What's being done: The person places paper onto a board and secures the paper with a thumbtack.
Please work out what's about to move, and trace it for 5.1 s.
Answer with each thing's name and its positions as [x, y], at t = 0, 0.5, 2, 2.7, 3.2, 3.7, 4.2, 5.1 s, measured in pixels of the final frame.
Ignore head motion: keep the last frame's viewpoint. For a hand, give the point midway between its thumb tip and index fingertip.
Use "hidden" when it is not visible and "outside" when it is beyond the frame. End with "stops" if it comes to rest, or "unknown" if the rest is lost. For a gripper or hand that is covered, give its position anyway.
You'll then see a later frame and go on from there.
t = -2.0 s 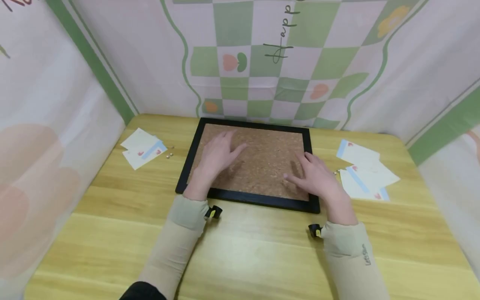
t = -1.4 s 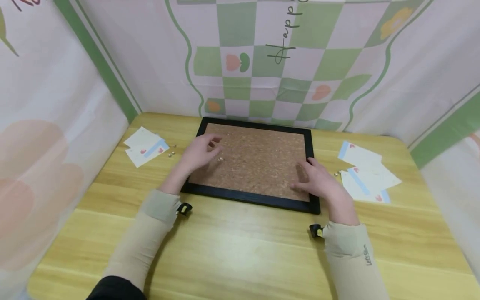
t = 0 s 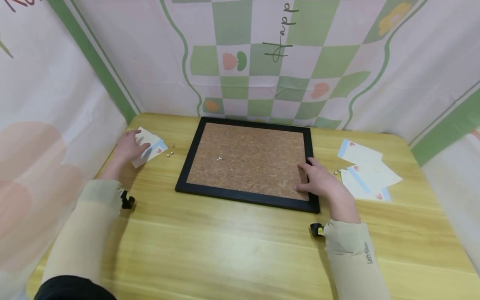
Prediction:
white note paper with blue stripe: [145, 137] [145, 138] [145, 133] [144, 129] [145, 125] [165, 120] [180, 123] [201, 131]
left hand: [155, 137] [149, 141] [144, 135] [142, 131] [145, 124] [167, 121] [182, 125] [201, 127]

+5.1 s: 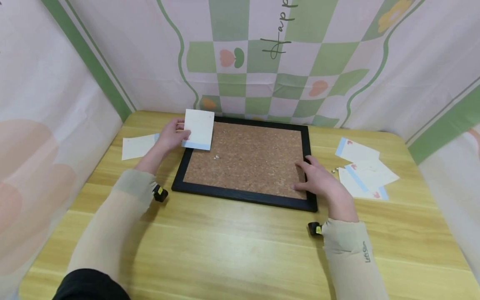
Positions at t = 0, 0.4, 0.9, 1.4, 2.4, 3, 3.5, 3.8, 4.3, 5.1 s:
white note paper with blue stripe: [198, 129] [205, 132] [211, 134] [210, 136] [213, 137] stops
left hand: [198, 125] [205, 126] [211, 128] [212, 129] [218, 138] stops
right hand: [303, 174] [303, 173] [303, 174] [303, 174] [304, 174] [303, 174] [303, 174] [303, 175] [313, 167] [347, 164]

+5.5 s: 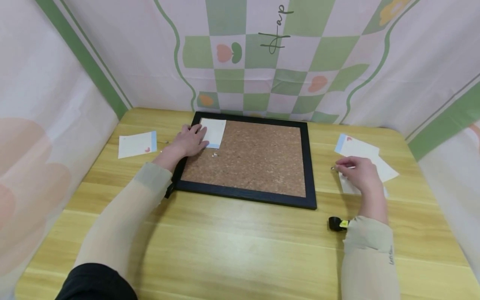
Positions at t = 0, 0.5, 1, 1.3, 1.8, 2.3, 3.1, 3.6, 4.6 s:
small gold thumbtack: [332, 168] [332, 168] [332, 169] [332, 169] [334, 167] [332, 163] [323, 159] [313, 157] [253, 140]
right hand: [346, 165] [342, 167] [343, 168] [343, 169] [344, 166] [342, 162] [335, 159] [323, 157] [264, 140]

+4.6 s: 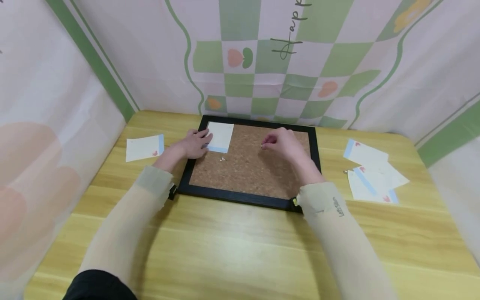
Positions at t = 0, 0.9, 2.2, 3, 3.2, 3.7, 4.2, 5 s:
small gold thumbtack: [263, 145] [227, 132] [220, 128] stops
right hand: [273, 145] [237, 133] [231, 127] stops

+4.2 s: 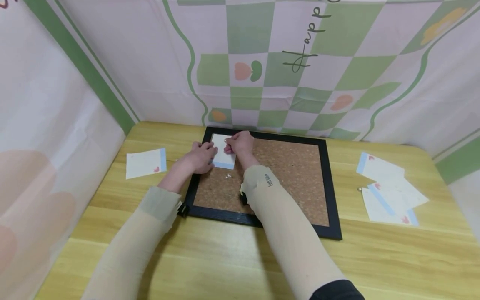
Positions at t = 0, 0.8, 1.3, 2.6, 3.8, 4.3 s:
right hand: [236, 141] [237, 141] [240, 141] [299, 172] [328, 186] [328, 187]

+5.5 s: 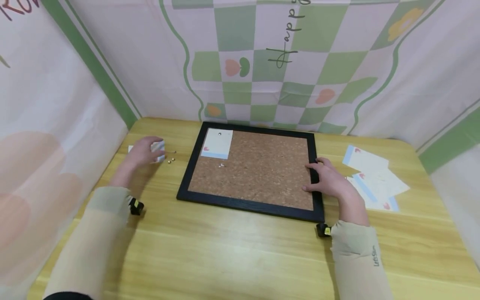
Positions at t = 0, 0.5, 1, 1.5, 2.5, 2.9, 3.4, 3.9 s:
white note paper with blue stripe: [153, 151] [153, 151] [148, 152] [150, 152] [142, 130] [149, 129] [171, 127] [189, 128]
left hand: [174, 145] [156, 148] [153, 156] [155, 153] [144, 135] [151, 130] [172, 128] [191, 128]

